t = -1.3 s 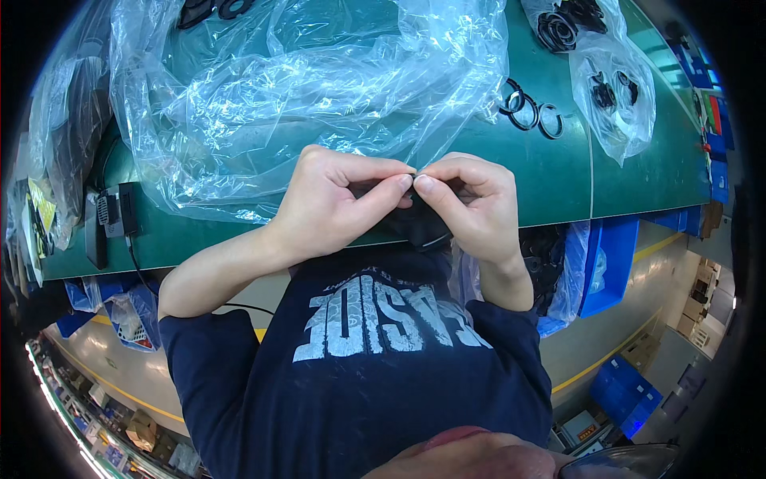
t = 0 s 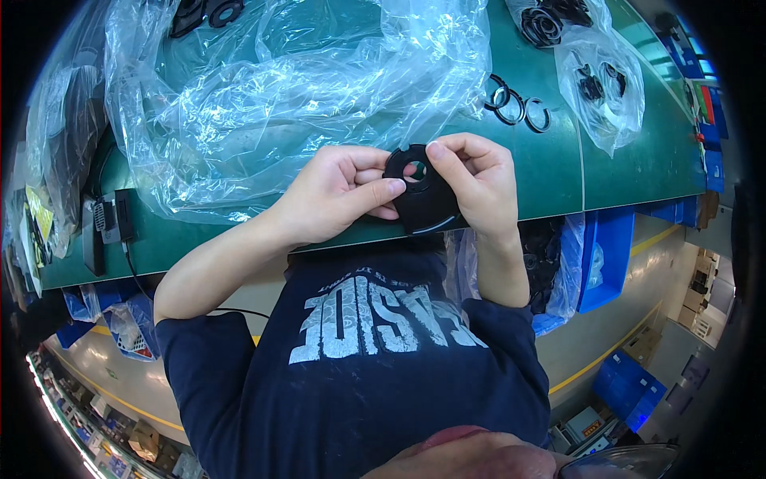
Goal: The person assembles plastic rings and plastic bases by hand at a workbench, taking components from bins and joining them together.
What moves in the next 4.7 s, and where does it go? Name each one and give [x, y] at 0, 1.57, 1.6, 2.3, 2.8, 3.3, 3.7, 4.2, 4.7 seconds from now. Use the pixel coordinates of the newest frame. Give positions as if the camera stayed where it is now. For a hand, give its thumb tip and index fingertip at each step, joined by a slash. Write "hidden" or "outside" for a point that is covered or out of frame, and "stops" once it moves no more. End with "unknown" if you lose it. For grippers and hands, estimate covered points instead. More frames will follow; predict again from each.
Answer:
black plastic base with fitted ring: [423, 192] [421, 183] [421, 185] [484, 243] hidden hidden hidden hidden hidden
black plastic base with round hole: [224, 11] [224, 11] [224, 11] [224, 11] [224, 11] [224, 11] [224, 11] [224, 11] outside
left hand: [399, 184]/[414, 170] [395, 171]/[413, 151] [395, 169]/[412, 154] [374, 186]/[395, 183] [364, 164]/[384, 166] [370, 179]/[387, 176] [373, 182]/[390, 172] [270, 30]/[276, 2] [239, 15]/outside
right hand: [434, 145]/[426, 149] [428, 182]/[421, 156] [430, 183]/[422, 155] [502, 249]/[502, 232] [514, 235]/[521, 235] [503, 221]/[521, 214] [509, 221]/[519, 217] [515, 217]/[515, 212] [505, 232]/[506, 219]

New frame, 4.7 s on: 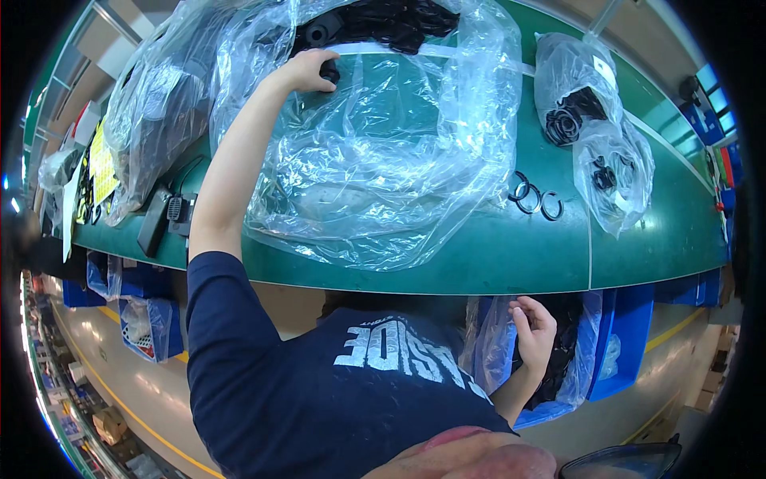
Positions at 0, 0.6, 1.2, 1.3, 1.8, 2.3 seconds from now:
black plastic base with round hole: [328, 72] [332, 88] [334, 91] [356, 110] [437, 232] [445, 238]
flat black plastic ring: hidden hidden [592, 156] [592, 155] [572, 183] [451, 221]
left hand: [328, 87]/[336, 56] [334, 77]/[323, 64] [338, 81]/[340, 70] [352, 93]/[355, 78] [431, 211]/[441, 206] [440, 225]/[453, 216]
right hand: [519, 309]/[520, 298] [537, 304]/[539, 291] [593, 160]/[598, 160] [592, 158]/[597, 159] [586, 187]/[580, 191] [473, 219]/[472, 210]

